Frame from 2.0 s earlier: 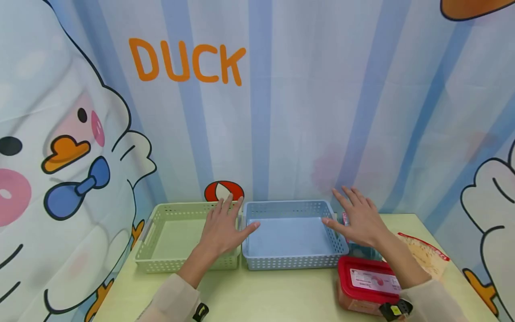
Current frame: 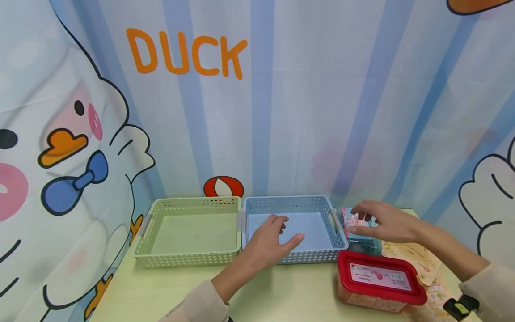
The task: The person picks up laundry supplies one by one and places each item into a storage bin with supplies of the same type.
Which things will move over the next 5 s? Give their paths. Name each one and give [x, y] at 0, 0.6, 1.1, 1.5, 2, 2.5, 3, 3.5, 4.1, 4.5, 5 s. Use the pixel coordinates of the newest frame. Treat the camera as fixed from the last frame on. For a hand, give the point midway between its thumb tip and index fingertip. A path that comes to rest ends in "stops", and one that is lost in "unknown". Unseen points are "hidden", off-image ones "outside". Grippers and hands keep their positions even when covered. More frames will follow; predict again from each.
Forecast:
left hand: [293, 223] [309, 237] [327, 249] [333, 252] [338, 258] [338, 259] [338, 259] [338, 258] [338, 260] [337, 260] [333, 256]
right hand: [343, 219] [349, 232] [350, 241] [356, 248] [361, 252] [362, 253] [362, 253] [360, 253] [364, 254] [365, 255] [359, 250]

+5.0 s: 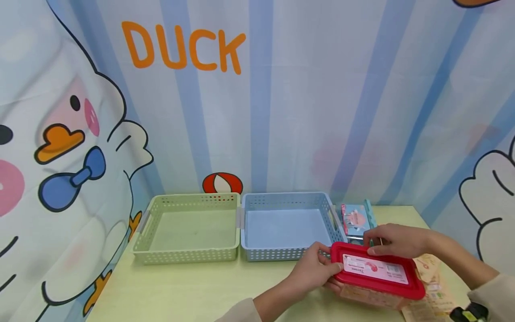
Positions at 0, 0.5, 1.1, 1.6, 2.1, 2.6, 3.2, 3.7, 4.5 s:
red-lidded laundry pod box: [376, 275] [366, 266] [356, 250] [345, 238] [336, 234] [321, 221] [296, 205] [276, 192] [246, 185]
left hand: [331, 252] [320, 242] [309, 229] [309, 225] [309, 227] [297, 211] [275, 191] [259, 178] [233, 173]
right hand: [358, 247] [354, 238] [348, 226] [343, 220] [337, 217] [325, 209] [304, 195] [286, 183] [260, 178]

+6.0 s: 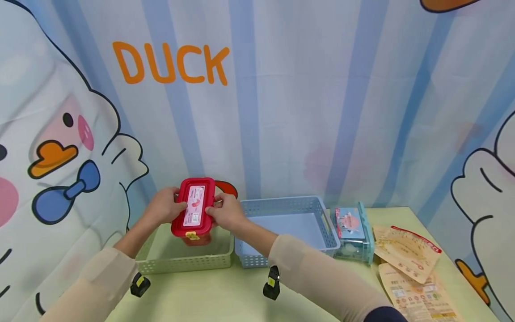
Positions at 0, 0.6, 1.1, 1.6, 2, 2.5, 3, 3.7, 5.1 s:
red-lidded laundry pod box: [194, 210] [189, 216] [190, 223] stops
left hand: [190, 198] [185, 202] [184, 210] [185, 213] [187, 214] [187, 216] stops
right hand: [211, 202] [207, 206] [206, 215] [206, 218] stops

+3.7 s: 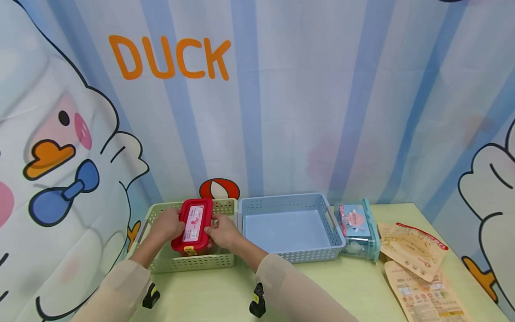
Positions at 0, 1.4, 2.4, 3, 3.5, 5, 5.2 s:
left hand: [189, 217] [189, 218] [194, 211] [210, 206] [223, 201] [251, 202] [254, 203]
right hand: [210, 218] [208, 219] [209, 212] [229, 211] [246, 206] [281, 198] [285, 198]

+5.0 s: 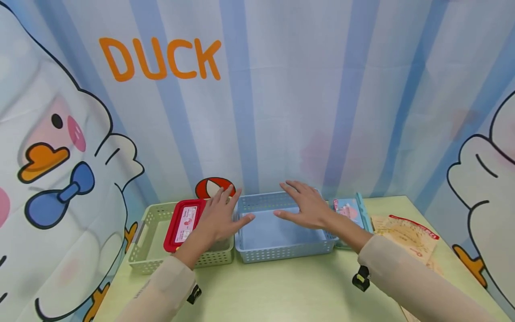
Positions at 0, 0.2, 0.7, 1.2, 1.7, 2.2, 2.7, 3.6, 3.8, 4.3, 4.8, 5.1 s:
left hand: [247, 199] [250, 200] [262, 196] [270, 195] [284, 192] [300, 191] [313, 195] [338, 216] [345, 221] [360, 231] [367, 239] [371, 241]
right hand: [276, 195] [280, 194] [290, 186] [297, 181] [311, 175] [326, 171] [344, 168] [358, 185] [359, 187] [360, 188] [351, 189] [349, 190]

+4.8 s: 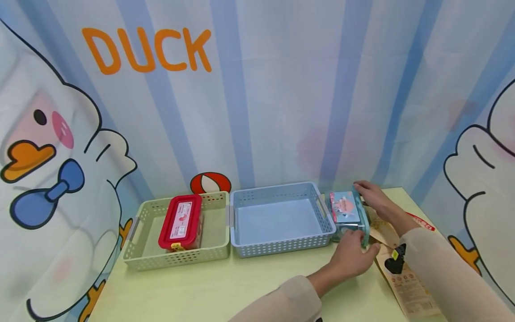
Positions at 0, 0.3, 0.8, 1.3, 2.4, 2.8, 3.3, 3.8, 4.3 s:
left hand: [363, 232] [367, 233] [368, 237] [369, 239] [368, 240] [362, 238] [358, 234] [355, 230] [344, 227]

